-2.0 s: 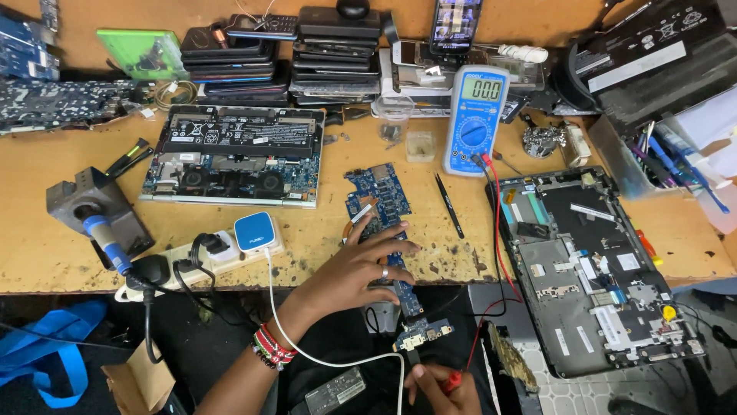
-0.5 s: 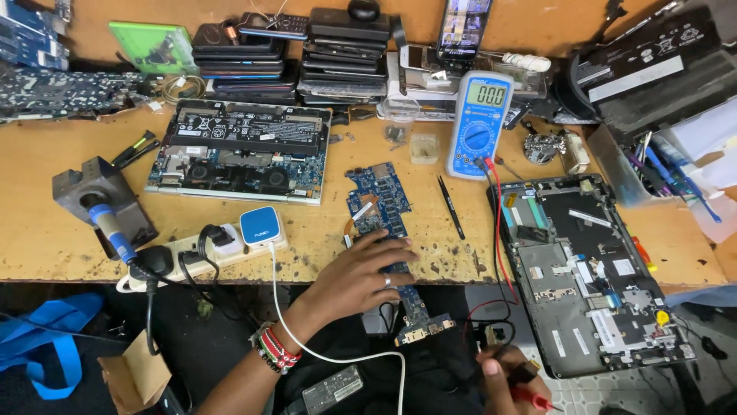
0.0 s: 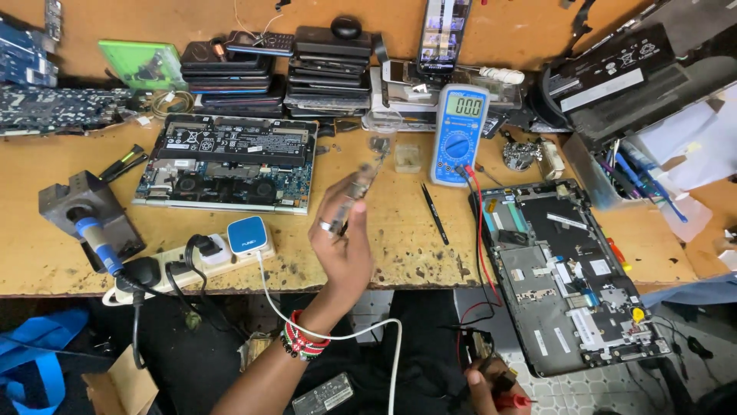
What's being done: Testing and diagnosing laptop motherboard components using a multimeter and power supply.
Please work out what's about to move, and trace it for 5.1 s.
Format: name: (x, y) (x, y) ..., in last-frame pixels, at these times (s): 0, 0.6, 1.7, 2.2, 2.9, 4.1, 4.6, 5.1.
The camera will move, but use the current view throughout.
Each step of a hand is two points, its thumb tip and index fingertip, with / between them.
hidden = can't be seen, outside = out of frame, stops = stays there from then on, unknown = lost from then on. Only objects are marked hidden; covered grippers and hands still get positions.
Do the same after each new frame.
blue laptop motherboard with fan: (355, 196) (370, 238) (393, 253) stops
red multimeter probe: (514, 401) (493, 392) (490, 382) (508, 375) (503, 369) (463, 375) (433, 399) (401, 370)
black multimeter probe: (495, 378) (480, 378) (476, 382) (492, 372) (454, 389) hidden hidden hidden
left hand: (357, 203)/(359, 179) (380, 266)/(359, 254) (417, 298)/(407, 293) (387, 315)/(368, 275) outside/(414, 376) outside unknown
right hand: (468, 371)/(474, 370) (453, 369)/(455, 370) (452, 367)/(446, 375) (471, 358)/(464, 369) (462, 370)/(465, 379) (463, 392)/(451, 389) (441, 409)/(427, 403) (429, 414)/outside

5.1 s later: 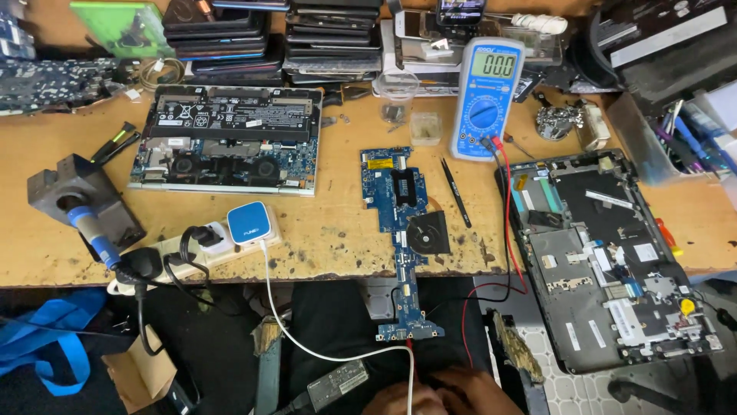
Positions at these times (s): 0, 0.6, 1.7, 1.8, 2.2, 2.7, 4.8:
blue laptop motherboard with fan: (402, 236) (402, 236) (408, 238) (404, 240) (398, 255) (409, 235) (469, 248)
left hand: (442, 406)/(442, 412) (430, 393)/(431, 381) (416, 327)/(420, 307) (407, 323)/(406, 297) (399, 334)/(406, 307) (426, 330)/(441, 308) (448, 341)/(474, 314)
right hand: (438, 393)/(433, 394) (461, 390)/(454, 376) (471, 221)/(466, 201) (472, 222)/(468, 202) (464, 218)/(464, 200) (455, 225)/(462, 217) unknown

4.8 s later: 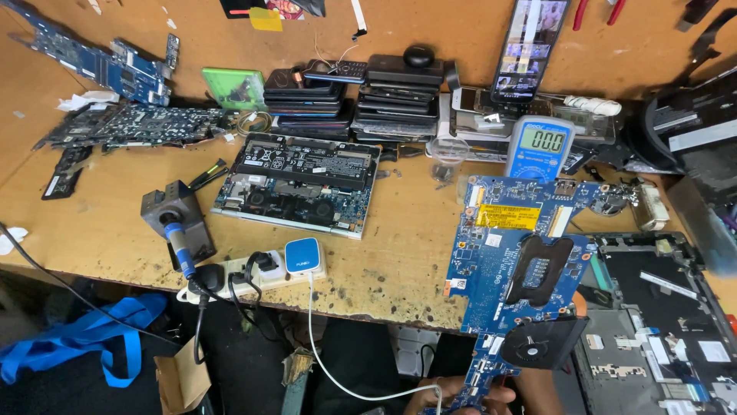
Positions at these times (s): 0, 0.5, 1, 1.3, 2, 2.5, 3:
blue laptop motherboard with fan: (504, 314) (503, 314) (502, 315) (500, 314) (466, 301) (428, 292) (431, 297)
left hand: (474, 412)/(505, 387) (475, 407)/(505, 386) (474, 409)/(504, 386) (471, 408)/(504, 387) (463, 395)/(470, 363) (436, 378)/(435, 348) (441, 375)/(436, 347)

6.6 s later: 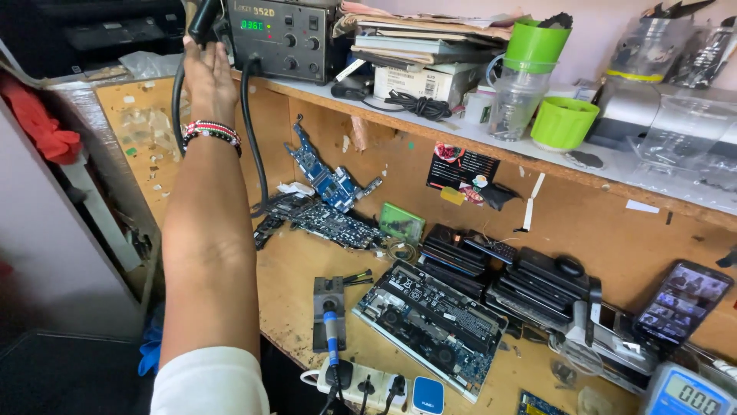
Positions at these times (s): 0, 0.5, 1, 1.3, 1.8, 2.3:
black hot air gun with hose: (204, 18) (259, 91) (388, 262) outside (545, 411) outside

